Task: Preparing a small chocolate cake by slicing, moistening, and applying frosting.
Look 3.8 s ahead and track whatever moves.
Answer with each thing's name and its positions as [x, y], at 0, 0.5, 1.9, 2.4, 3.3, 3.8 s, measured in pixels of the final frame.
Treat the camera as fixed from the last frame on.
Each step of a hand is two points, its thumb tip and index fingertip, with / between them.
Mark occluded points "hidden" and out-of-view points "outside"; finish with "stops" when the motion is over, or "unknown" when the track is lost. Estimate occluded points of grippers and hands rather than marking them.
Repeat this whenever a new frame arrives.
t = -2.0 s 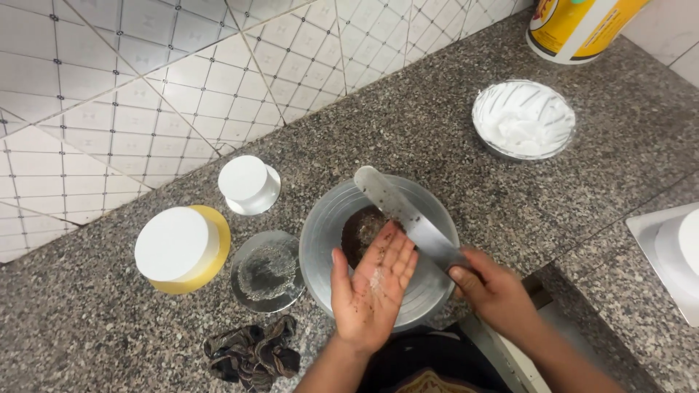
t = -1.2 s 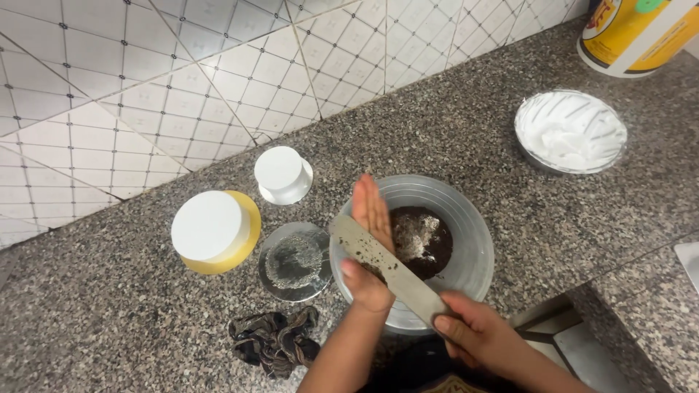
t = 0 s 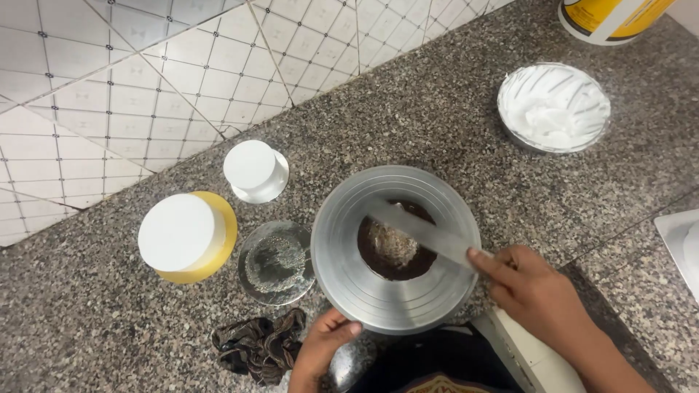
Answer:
palette knife with black handle: [453, 248] [443, 269] [460, 301] [481, 345] [448, 318] [451, 317]
small chocolate cake: [396, 241] [400, 244] [379, 240] stops
left hand: [358, 325]/[363, 309] [307, 286]/[321, 273] [371, 354]/[368, 321] [329, 308]/[337, 309] [323, 303]/[331, 299] [325, 303]/[332, 300]
right hand: [492, 283]/[470, 254] [476, 306]/[454, 279] [477, 348]/[466, 301] [517, 367]/[519, 363] [450, 311]/[440, 326] [452, 311]/[440, 324]

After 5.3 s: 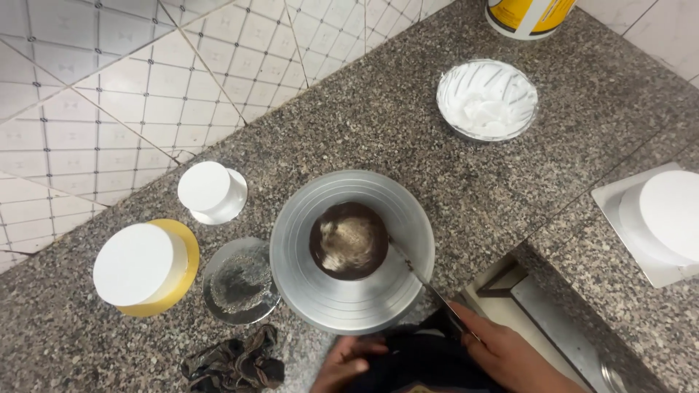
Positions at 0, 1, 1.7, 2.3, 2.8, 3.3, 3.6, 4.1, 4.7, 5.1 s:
palette knife with black handle: [437, 297] [437, 298] [442, 300] [463, 272] [443, 258] [374, 309] [370, 298] [386, 236] [382, 236] [387, 238]
metal cake turntable: [352, 251] [351, 250] [352, 251] [377, 254] [302, 280] stops
small chocolate cake: [348, 241] [347, 238] [351, 238] [281, 280] stops
dark crumpled cloth: [234, 362] [234, 362] [234, 362] [234, 362] [234, 362] [207, 344] [200, 346] [214, 357] stops
left hand: [363, 357]/[364, 325] [320, 316]/[305, 302] [377, 346]/[376, 322] [336, 314]/[336, 305] [286, 330]/[281, 323] [246, 313]/[233, 309] [240, 316]/[224, 314] [244, 345]/[197, 355] [242, 347]/[186, 357] [224, 354]/[194, 350]
right hand: [470, 342]/[450, 299] [469, 345]/[451, 303] [469, 344]/[454, 302] [492, 315]/[479, 269] [478, 305]/[459, 257] [401, 337]/[401, 346] [395, 321]/[375, 307] [409, 270]/[396, 237] [406, 272]/[390, 242] [408, 254]/[393, 246]

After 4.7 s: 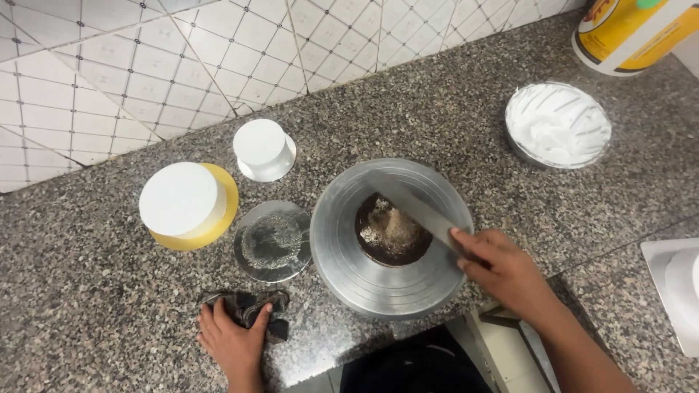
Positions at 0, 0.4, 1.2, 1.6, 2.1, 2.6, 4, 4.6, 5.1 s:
palette knife with black handle: [442, 229] [447, 232] [456, 247] [414, 275] [277, 335] [348, 289] [328, 266] [316, 258] [314, 247]
dark crumpled cloth: [245, 310] [240, 306] [241, 298] [223, 327] [206, 333] [245, 207] [306, 294] [317, 297] [323, 315]
round silver cake board: [273, 240] [273, 240] [273, 240] [273, 240] [273, 240] [272, 196] [302, 299] [283, 298] [279, 305]
left hand: [270, 307]/[217, 301] [250, 308]/[224, 297] [246, 307]/[233, 295] [191, 344]/[210, 298] [196, 320]/[165, 290] [254, 200]/[210, 187] [334, 298]/[284, 269] [331, 328]/[311, 267] [323, 345]/[318, 281]
right hand: [458, 268]/[449, 237] [466, 251]/[449, 242] [485, 275]/[465, 242] [440, 321]/[422, 281] [310, 363]/[285, 334] [377, 321]/[363, 294] [354, 300]/[337, 272] [341, 296]/[328, 284] [320, 289]/[306, 270]

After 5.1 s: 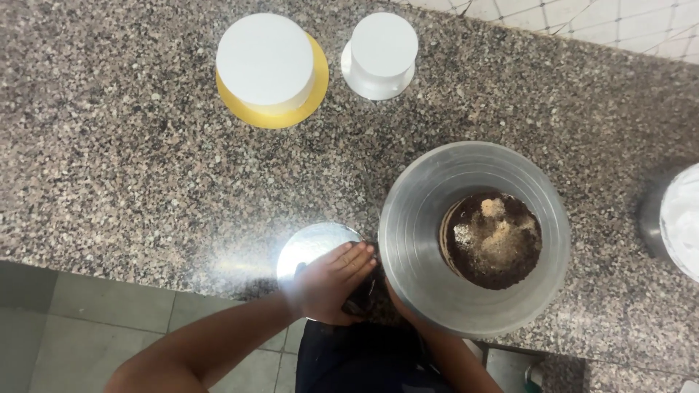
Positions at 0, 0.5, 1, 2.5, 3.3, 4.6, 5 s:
palette knife with black handle: [377, 220] [375, 208] [444, 214] [339, 228] [367, 250] [471, 264] [468, 265]
metal cake turntable: [474, 238] [474, 238] [474, 238] [474, 238] [474, 238] [423, 205] [435, 207]
small chocolate cake: [491, 240] [491, 240] [491, 240] [491, 240] [491, 240] [401, 189] [405, 192]
dark crumpled cloth: [363, 288] [403, 295] [401, 315] [213, 303] [234, 262] stops
round silver cake board: [325, 269] [357, 264] [410, 246] [300, 267] [320, 243] stops
left hand: [359, 322]/[370, 256] [398, 312]/[403, 255] [367, 321]/[403, 312] [243, 280]/[198, 299] [440, 359]/[454, 338] [356, 267]/[353, 253] [371, 283]/[370, 264]
right hand: [376, 269]/[367, 246] [398, 241]/[382, 218] [446, 242]/[442, 214] [365, 239]/[341, 228] [379, 261]/[364, 244] [486, 295]/[477, 268] [484, 299]/[473, 267]

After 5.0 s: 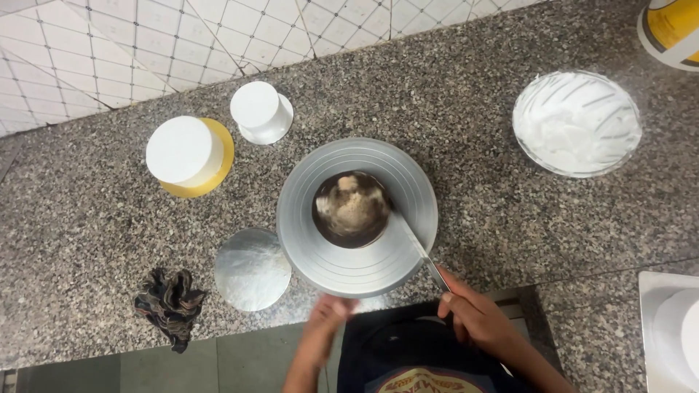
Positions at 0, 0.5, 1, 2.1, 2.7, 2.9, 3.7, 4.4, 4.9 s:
palette knife with black handle: [430, 265] [432, 270] [431, 267] [455, 318] [424, 292] [426, 293] [425, 293] [427, 292] [447, 311]
metal cake turntable: [357, 216] [359, 220] [357, 221] [358, 224] [361, 230] [362, 231] [359, 233] [361, 233] [365, 236]
left hand: [342, 305]/[344, 287] [318, 287]/[310, 273] [329, 297]/[327, 276] [307, 288]/[311, 283] [308, 291]/[312, 286] [308, 291]/[311, 286] [303, 292]/[308, 286] [305, 291]/[310, 286] [300, 286]/[311, 280]
right hand: [451, 297]/[439, 266] [452, 301]/[439, 270] [450, 303]/[438, 269] [506, 378]/[487, 339] [433, 291]/[422, 303] [433, 291]/[425, 304] [432, 295]/[428, 309] [434, 292]/[426, 306] [465, 322]/[461, 333]

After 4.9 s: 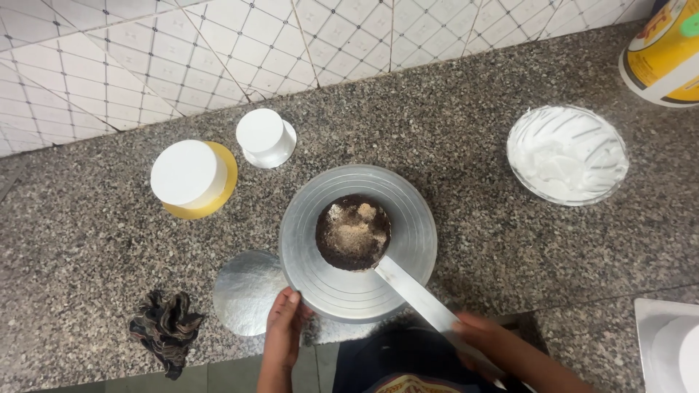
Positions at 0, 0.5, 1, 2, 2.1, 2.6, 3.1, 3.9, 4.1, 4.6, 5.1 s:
palette knife with black handle: [439, 317] [440, 291] [439, 284] [442, 289] [439, 286] [441, 292] [440, 288] [437, 287] [436, 291] [442, 291] [439, 281]
left hand: [293, 293]/[304, 287] [311, 297]/[313, 288] [361, 337]/[364, 327] [304, 302]/[304, 287] [348, 325]/[345, 297] [369, 347]/[368, 320] [334, 317]/[332, 305] [321, 319]/[313, 296] [361, 355]/[361, 318] [326, 321]/[329, 299] [347, 319]/[348, 304]
right hand: [456, 328]/[452, 339] [456, 319]/[443, 310] [456, 323]/[451, 293] [461, 323]/[452, 295] [459, 324]/[452, 295] [461, 330]/[455, 303] [463, 329]/[456, 301] [460, 330]/[453, 305] [459, 331]/[452, 306] [460, 332]/[458, 307] [459, 317]/[449, 285]

